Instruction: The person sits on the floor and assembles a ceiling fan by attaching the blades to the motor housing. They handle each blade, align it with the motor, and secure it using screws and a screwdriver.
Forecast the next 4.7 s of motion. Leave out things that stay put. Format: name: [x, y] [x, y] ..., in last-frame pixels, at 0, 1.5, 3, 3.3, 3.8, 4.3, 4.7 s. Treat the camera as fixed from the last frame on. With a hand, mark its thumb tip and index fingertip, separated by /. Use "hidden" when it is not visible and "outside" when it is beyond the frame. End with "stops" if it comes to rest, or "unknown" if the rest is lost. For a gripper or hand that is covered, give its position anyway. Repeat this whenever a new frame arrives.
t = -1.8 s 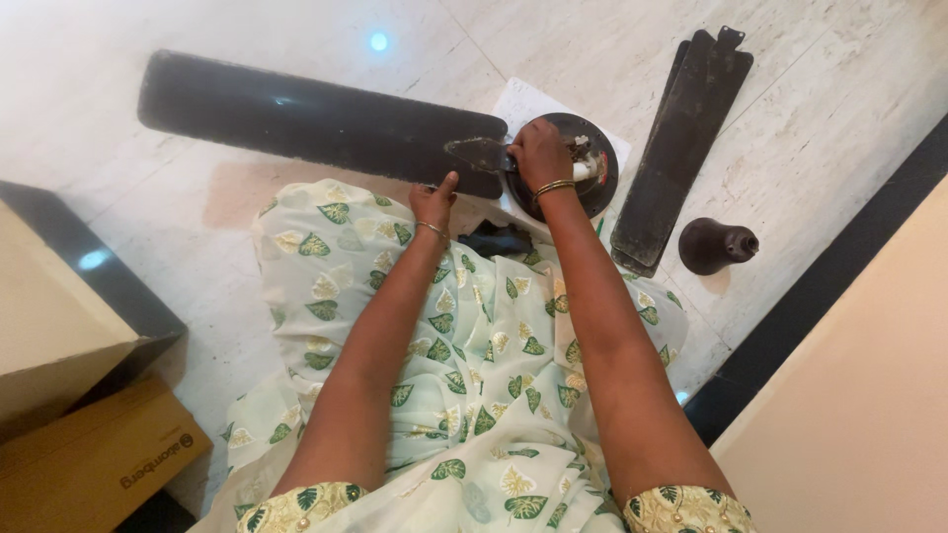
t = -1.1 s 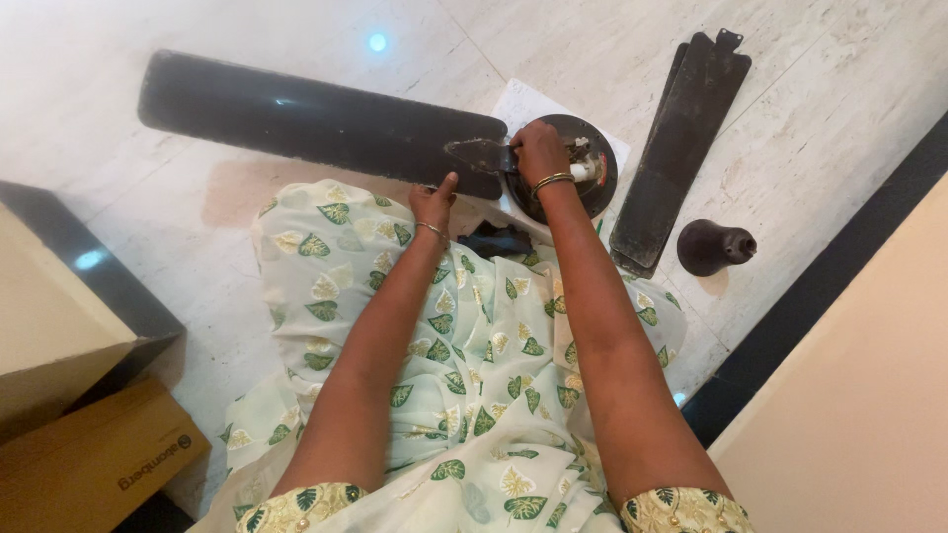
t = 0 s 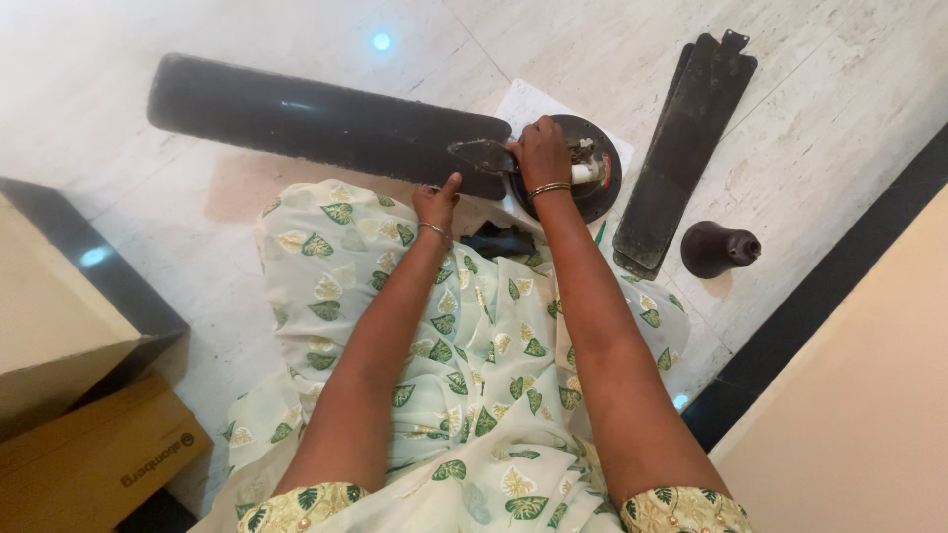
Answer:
green-handled screwdriver: [600, 232] [600, 232] [600, 232] [600, 232] [602, 230] [637, 238] [600, 190]
right hand: [507, 146]/[525, 144] [516, 144]/[522, 141] [520, 225]/[521, 208] [523, 248]/[527, 234] [597, 233]/[603, 213] [621, 236]/[645, 232] [582, 193]/[620, 173]

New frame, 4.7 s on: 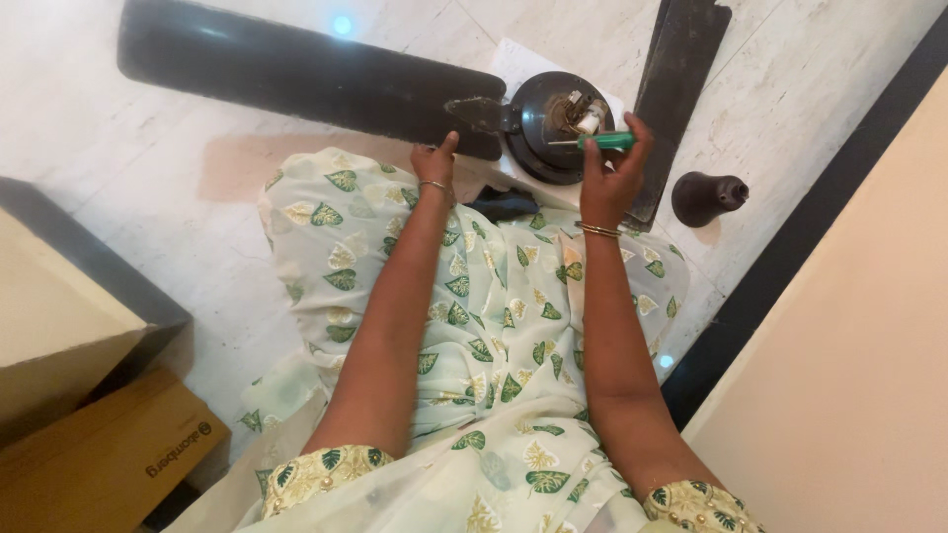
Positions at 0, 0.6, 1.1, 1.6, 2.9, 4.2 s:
green-handled screwdriver: [601, 141] [553, 111] [537, 108] [530, 94] [528, 111] [555, 118]
right hand: [589, 140]/[627, 115] [552, 117]/[566, 84] [541, 113]/[540, 83] [535, 98]/[532, 69] [520, 113]/[536, 99] [554, 123]/[565, 103]

